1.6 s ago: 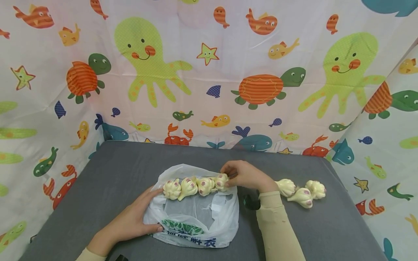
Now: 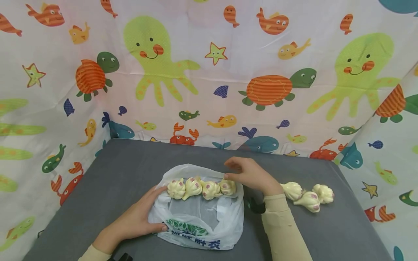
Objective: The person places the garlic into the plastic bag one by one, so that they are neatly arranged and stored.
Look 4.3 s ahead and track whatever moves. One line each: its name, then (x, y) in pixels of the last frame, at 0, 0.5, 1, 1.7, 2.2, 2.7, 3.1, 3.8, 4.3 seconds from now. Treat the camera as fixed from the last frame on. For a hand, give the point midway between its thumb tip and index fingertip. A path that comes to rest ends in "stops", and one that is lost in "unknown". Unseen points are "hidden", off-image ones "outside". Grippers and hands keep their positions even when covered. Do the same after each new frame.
white garlic bulb with purple streaks: (272, 198) (272, 198) (272, 198) (272, 198) (276, 201) (278, 202) (280, 203) (278, 203) (272, 198)
right hand: (226, 170) (239, 174) (251, 180) (265, 187) (267, 193) (269, 196) (270, 198) (269, 198) (263, 193)

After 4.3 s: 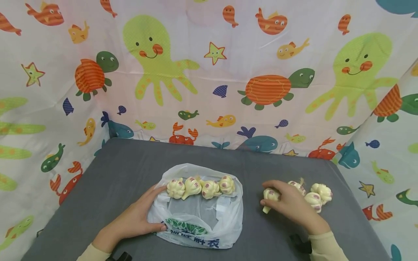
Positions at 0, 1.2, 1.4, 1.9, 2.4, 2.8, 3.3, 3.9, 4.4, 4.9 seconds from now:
white garlic bulb with purple streaks: (271, 196) (238, 188) (233, 188) (221, 190) (207, 191) (196, 193) (186, 197) (181, 201) stops
right hand: (262, 192) (230, 186) (225, 186) (213, 188) (199, 191) (188, 192) (179, 197) (174, 201) (172, 202) (170, 202)

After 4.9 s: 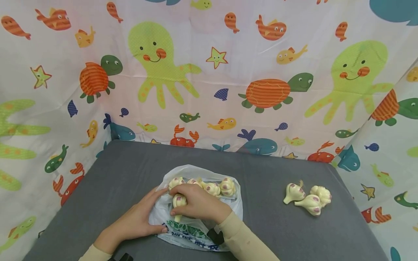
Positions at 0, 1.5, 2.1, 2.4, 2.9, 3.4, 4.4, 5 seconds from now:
right hand: (172, 203) (177, 207) (188, 195) (198, 190) (217, 180) (239, 181) (264, 185) (273, 186)

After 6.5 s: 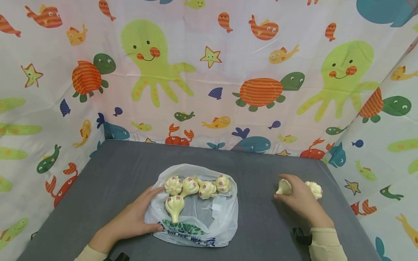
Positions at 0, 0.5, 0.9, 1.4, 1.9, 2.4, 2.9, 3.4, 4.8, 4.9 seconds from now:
white garlic bulb with purple streaks: (285, 186) (284, 186) (281, 186) (274, 184) (261, 179) (247, 178) (234, 182) (226, 185) (200, 195) (198, 197)
right hand: (276, 186) (275, 185) (273, 184) (267, 182) (257, 179) (242, 179) (230, 183) (221, 186) (195, 198) (193, 199)

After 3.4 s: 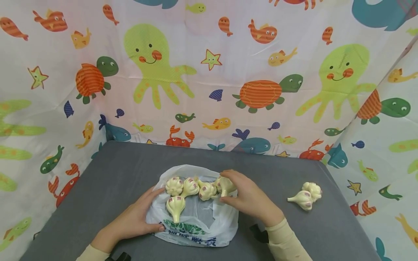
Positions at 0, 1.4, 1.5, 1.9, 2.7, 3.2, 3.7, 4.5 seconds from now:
white garlic bulb with purple streaks: (227, 185) (201, 195) (199, 196) (196, 200) (192, 204) stops
right hand: (222, 186) (196, 198) (194, 199) (191, 202) (187, 207) (186, 208) (187, 207) (192, 201)

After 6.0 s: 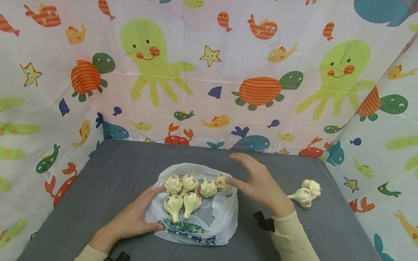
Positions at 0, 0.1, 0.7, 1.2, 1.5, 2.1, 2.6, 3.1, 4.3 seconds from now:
right hand: (230, 169) (233, 167) (249, 161) (264, 157) (271, 155) (286, 154) (296, 159) (302, 165) (307, 177)

